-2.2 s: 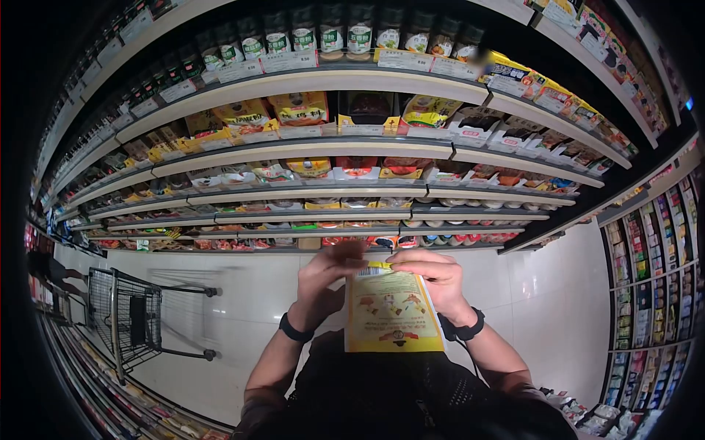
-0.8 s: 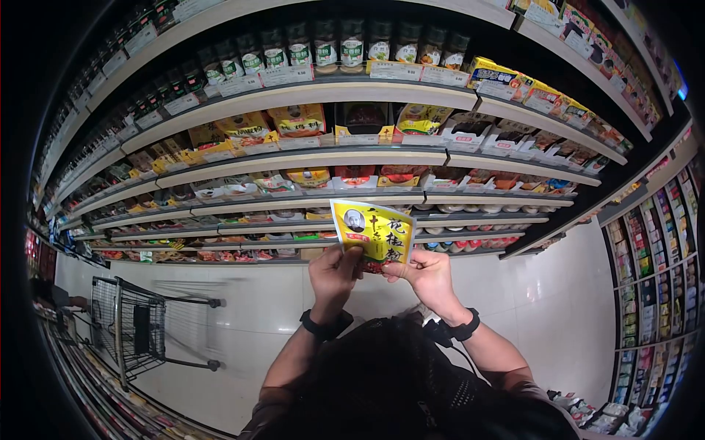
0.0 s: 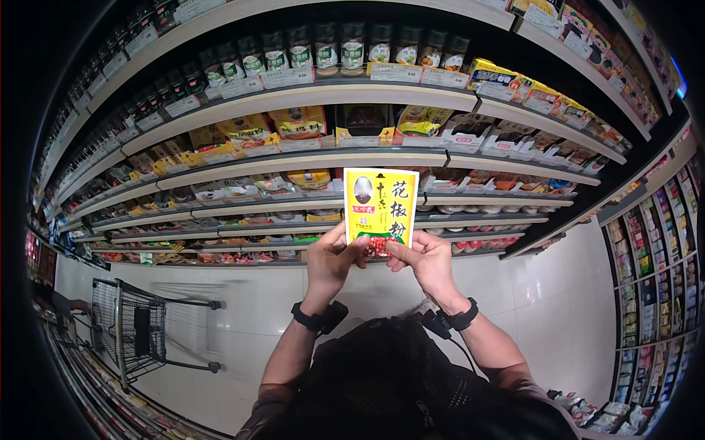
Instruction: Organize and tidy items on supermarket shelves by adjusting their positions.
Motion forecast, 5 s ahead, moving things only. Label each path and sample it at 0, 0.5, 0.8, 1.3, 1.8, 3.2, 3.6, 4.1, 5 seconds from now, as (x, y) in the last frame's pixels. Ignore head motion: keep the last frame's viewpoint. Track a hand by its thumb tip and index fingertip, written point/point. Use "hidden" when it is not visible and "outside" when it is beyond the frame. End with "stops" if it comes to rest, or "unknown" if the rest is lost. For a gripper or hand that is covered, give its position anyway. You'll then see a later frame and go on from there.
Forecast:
yellow seasoning packet: (380, 212) (386, 210) (386, 212) (375, 142) (361, 126) (368, 124) stops
left hand: (366, 236)/(364, 225) (364, 236)/(363, 226) (368, 235)/(369, 230) (347, 160)/(341, 160) (345, 134)/(346, 117) (346, 126)/(342, 131) (354, 121)/(339, 120) (336, 292)/(337, 296) (320, 342)/(323, 336)
right hand: (392, 246)/(389, 242) (394, 240)/(392, 239) (397, 240)/(395, 238) (392, 166)/(399, 162) (391, 131)/(382, 121) (390, 169)/(388, 153) (396, 180)/(393, 165) (406, 307)/(408, 305) (392, 333)/(391, 332)

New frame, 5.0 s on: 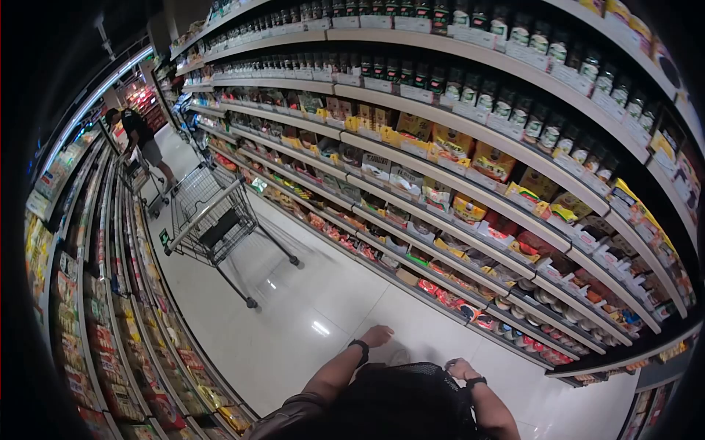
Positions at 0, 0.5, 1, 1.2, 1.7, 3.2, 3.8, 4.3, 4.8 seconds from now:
metal shopping cart: (211, 218) (211, 218) (211, 218) (211, 218) (211, 218) (209, 207) (203, 195) (197, 186) (198, 186)
left hand: (387, 338)/(391, 336) (331, 384)/(325, 385) (318, 368)/(317, 373) (337, 360)/(339, 361) (240, 345)/(240, 345) (217, 209)/(218, 201) (208, 198)/(210, 190) (208, 182)/(209, 168) (281, 147)/(289, 142)
right hand: (446, 368)/(444, 368) outside outside (445, 422)/(433, 424) (334, 391)/(334, 389) (318, 268)/(319, 272) (304, 188)/(307, 192) (322, 151)/(324, 152) (332, 148)/(336, 150)

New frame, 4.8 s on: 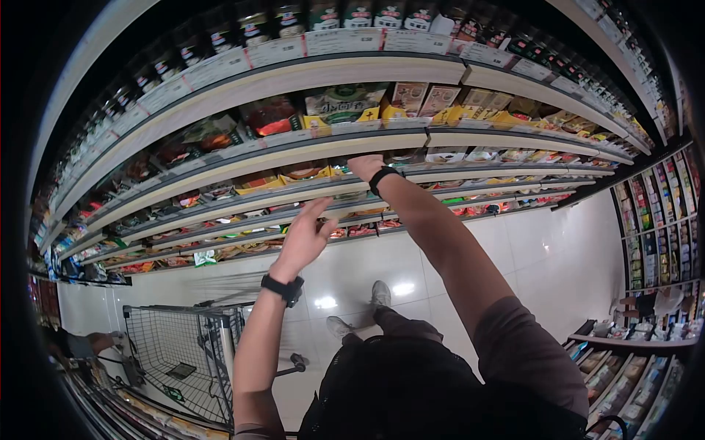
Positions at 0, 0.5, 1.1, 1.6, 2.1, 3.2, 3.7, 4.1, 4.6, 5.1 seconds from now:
green and white seasoning pouch: (344, 166) hidden hidden (347, 166) (368, 200) (379, 195) (381, 181) (382, 175) (375, 191) (382, 200)
left hand: (333, 223)/(329, 201) (350, 210)/(342, 194) (349, 220)/(344, 208) (346, 232)/(346, 225) (353, 237)/(356, 235) (355, 217)/(357, 228) (368, 212)/(371, 223) (369, 208)/(364, 216) (362, 219)/(356, 214) (370, 223)/(368, 222)
right hand: (351, 156)/(352, 153) (338, 151)/(346, 145) (339, 148)/(349, 135) (346, 147)/(353, 140) (378, 230)/(377, 229) (401, 223)/(406, 235) (408, 204)/(401, 206) (408, 203)/(403, 204) (403, 211)/(400, 210) (400, 218)/(410, 223)

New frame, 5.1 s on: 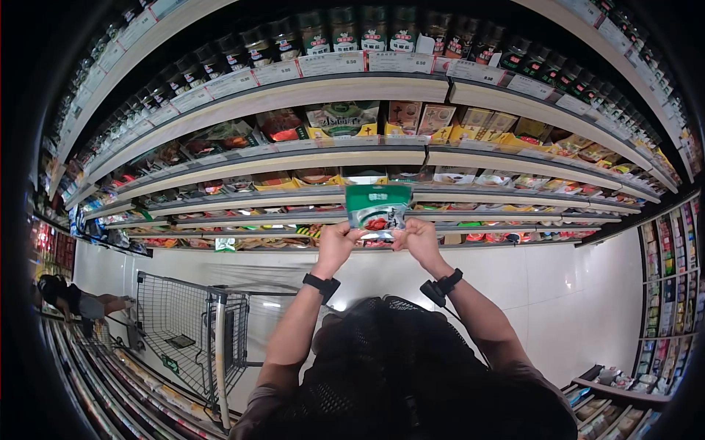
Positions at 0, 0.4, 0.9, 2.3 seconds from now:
green and white seasoning pouch: (378, 211) (386, 217) (362, 181) (363, 178)
left hand: (363, 232)/(362, 230) (364, 232)/(361, 231) (340, 190)/(330, 197) (344, 173)/(344, 172)
right hand: (393, 231)/(402, 237) (396, 230)/(405, 235) (389, 189)/(386, 185) (383, 177)/(388, 175)

